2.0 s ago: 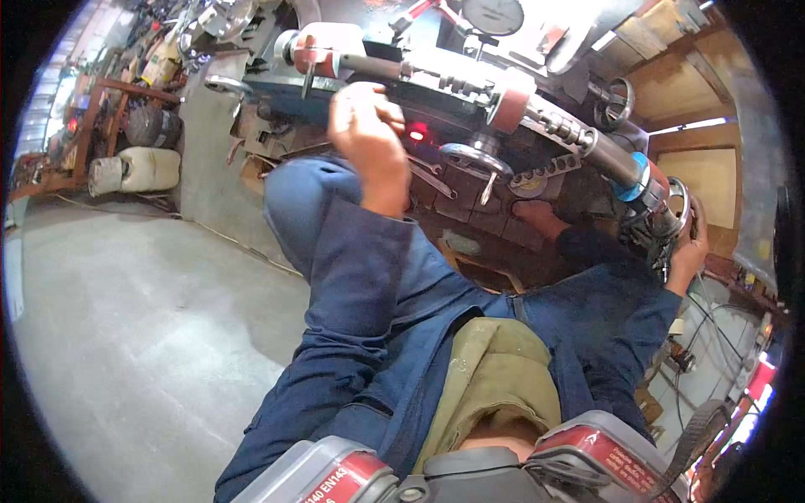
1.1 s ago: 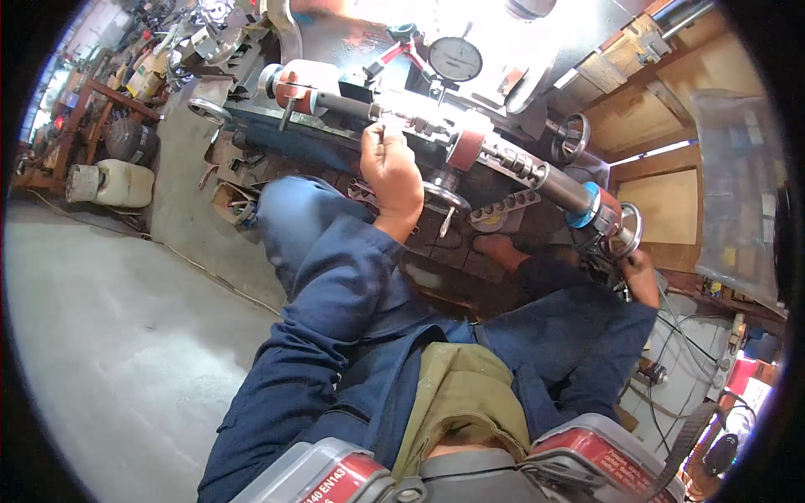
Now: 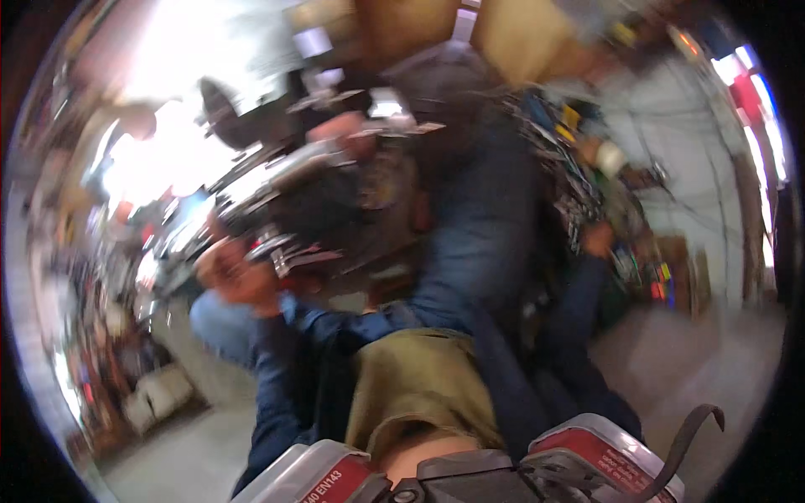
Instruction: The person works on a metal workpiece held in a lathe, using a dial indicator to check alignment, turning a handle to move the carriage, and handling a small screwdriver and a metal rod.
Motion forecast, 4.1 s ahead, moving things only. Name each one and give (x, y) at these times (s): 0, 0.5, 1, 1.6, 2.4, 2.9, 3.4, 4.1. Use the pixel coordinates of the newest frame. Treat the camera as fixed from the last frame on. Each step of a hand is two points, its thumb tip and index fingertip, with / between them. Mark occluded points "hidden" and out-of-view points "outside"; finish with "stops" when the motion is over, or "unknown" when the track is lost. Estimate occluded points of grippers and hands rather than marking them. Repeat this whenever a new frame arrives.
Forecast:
blue and black chuck-tipped tool: hidden (349, 235) (164, 303) (222, 244) (205, 183) (209, 194) (210, 197) hidden
chrome spindle handwheel: (392, 113) (392, 113) (417, 108) (417, 110) (332, 147) (332, 147) (332, 147) (454, 94)
steel camshaft workpiece: (226, 205) (226, 205) (252, 212) (254, 199) (258, 198) (262, 191) (263, 188) (271, 180)
left hand: (227, 254)/(219, 248) (365, 245)/(343, 198) (168, 294)/(154, 291) (246, 243)/(205, 231) (217, 243)/(220, 237) (213, 233)/(213, 234) (213, 232)/(209, 226) (175, 265)/(195, 250)
right hand: (576, 224)/(586, 220) (376, 240)/(353, 209) (418, 113)/(429, 109) (380, 60)/(401, 57) (198, 191)/(194, 151) (201, 197)/(196, 162) (204, 197)/(197, 165) (468, 118)/(461, 99)

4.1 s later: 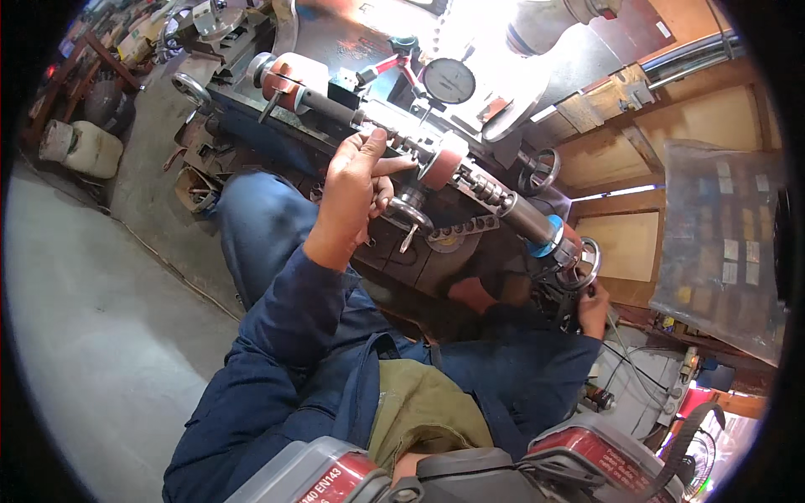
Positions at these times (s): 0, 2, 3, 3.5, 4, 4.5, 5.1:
blue and black chuck-tipped tool: hidden (503, 153) (527, 156) (621, 266) hidden hidden hidden
left hand: (376, 129)/(390, 141) (412, 153)/(416, 145) (416, 150)/(420, 144) (421, 152)/(415, 150) (377, 132)/(394, 152) (376, 147)/(379, 150) (487, 252)/(482, 253)
right hand: (579, 286)/(585, 272) (499, 152)/(506, 132) (525, 145)/(525, 124) (632, 250)/(636, 232) (595, 256)/(592, 250) (599, 280)/(595, 275) (573, 288)/(571, 281)

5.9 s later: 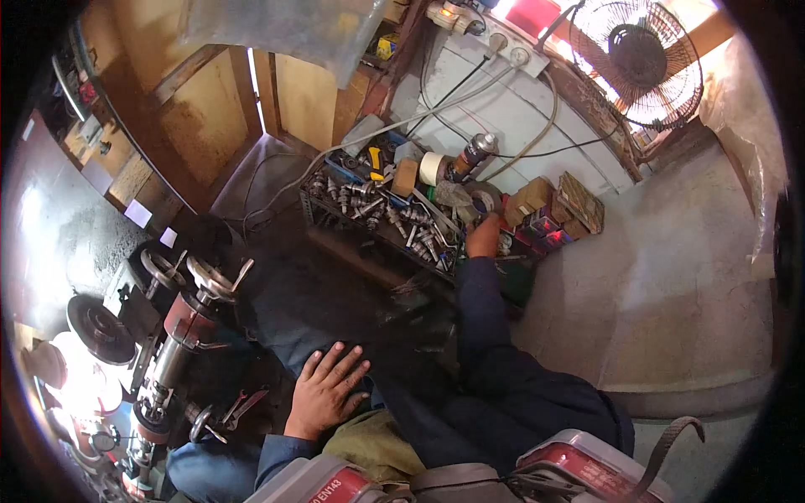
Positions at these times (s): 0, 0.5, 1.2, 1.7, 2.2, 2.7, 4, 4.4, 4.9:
L-shaped hex key: hidden (498, 176) (359, 255) (212, 344) (131, 488) (120, 440) (118, 402) (111, 425) (112, 413)
chrome spindle handwheel: (211, 277) (211, 277) (211, 277) (211, 277) (211, 277) (208, 275) (200, 298) (216, 282) (232, 256)
steel camshaft workpiece: (153, 412) (153, 412) (153, 412) (153, 412) (153, 412) (163, 394) (156, 398) (161, 395) (167, 388)
left hand: (364, 395)/(368, 364) (274, 381)/(271, 380) (290, 380)/(282, 382) (223, 376)/(222, 364) (129, 470)/(121, 466) (133, 427)/(129, 434) (130, 401)/(125, 401) (124, 413)/(120, 420) (129, 408)/(123, 413)
right hand: (472, 222)/(494, 210) (514, 167)/(509, 162) (443, 233)/(445, 228) (239, 338)/(241, 334) (182, 263)/(193, 245) (203, 257)/(211, 234) (173, 247)/(180, 200) (177, 242)/(192, 201) (252, 281)/(258, 258)

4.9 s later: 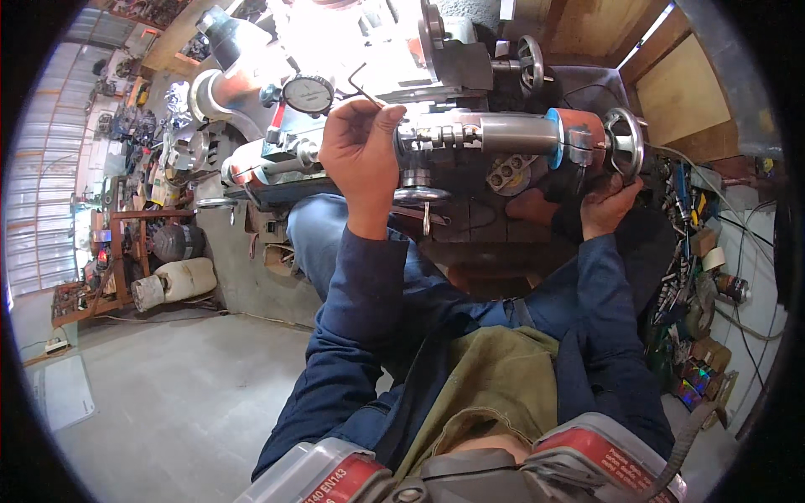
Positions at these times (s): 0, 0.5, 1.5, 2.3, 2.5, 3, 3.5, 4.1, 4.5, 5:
L-shaped hex key: (361, 89) (392, 94) (405, 92) (311, 114) (314, 109) (332, 113) (271, 138) (303, 116) (314, 114) (336, 114)
steel camshaft workpiece: (410, 136) (416, 134) (449, 132) (384, 140) (382, 139) (385, 140) (395, 136) (396, 139) (398, 136) (384, 146)
left hand: (396, 108)/(377, 104) (404, 109)/(396, 105) (407, 112)/(413, 105) (346, 120)/(330, 123) (351, 119)/(336, 122) (348, 131)/(344, 128) (304, 129)/(294, 135) (326, 121)/(313, 128) (345, 124)/(330, 124) (345, 130)/(345, 119)
right hand: (610, 173)/(624, 165) (606, 172)/(621, 164) (604, 72)/(612, 58) (628, 115)/(631, 100) (628, 117)/(631, 100) (621, 98)/(644, 79) (621, 88)/(645, 79) (624, 167)/(639, 160) (616, 170)/(638, 163) (643, 162)/(659, 157)

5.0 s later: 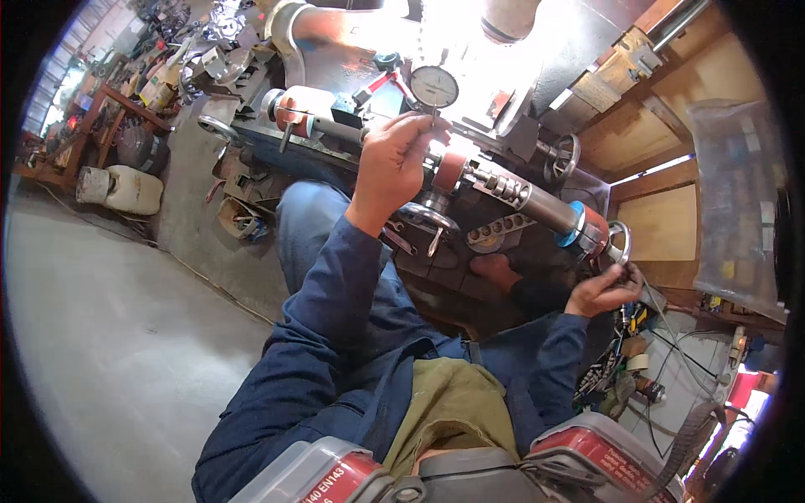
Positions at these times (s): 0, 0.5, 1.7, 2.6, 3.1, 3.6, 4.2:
left hand: (434, 133)/(441, 125) (437, 135)/(442, 130) (433, 120)/(443, 111) (388, 100)/(382, 91) (383, 98)/(390, 96) (393, 98)/(399, 98) (403, 102)/(409, 103)
right hand: (622, 267)/(633, 268) (640, 219)/(647, 213) (647, 230)/(642, 223) (631, 269)/(625, 264) (639, 233)/(631, 228) (629, 241)/(634, 230) (621, 250)/(635, 239)

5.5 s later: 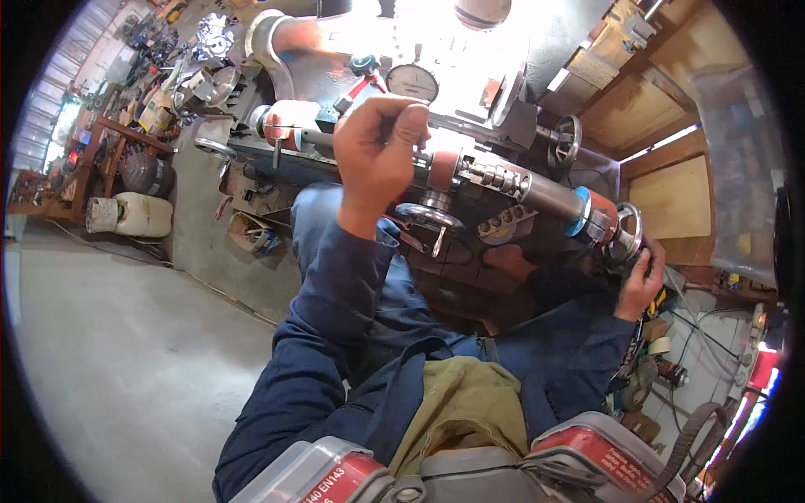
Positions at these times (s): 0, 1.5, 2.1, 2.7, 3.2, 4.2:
left hand: (418, 111)/(419, 108) (342, 110)/(349, 101) stops
right hand: (647, 251)/(649, 239) (614, 255)/(616, 245) (650, 244)/(643, 242) (655, 225)/(645, 225) (648, 215)/(638, 217) (625, 240)/(622, 236)

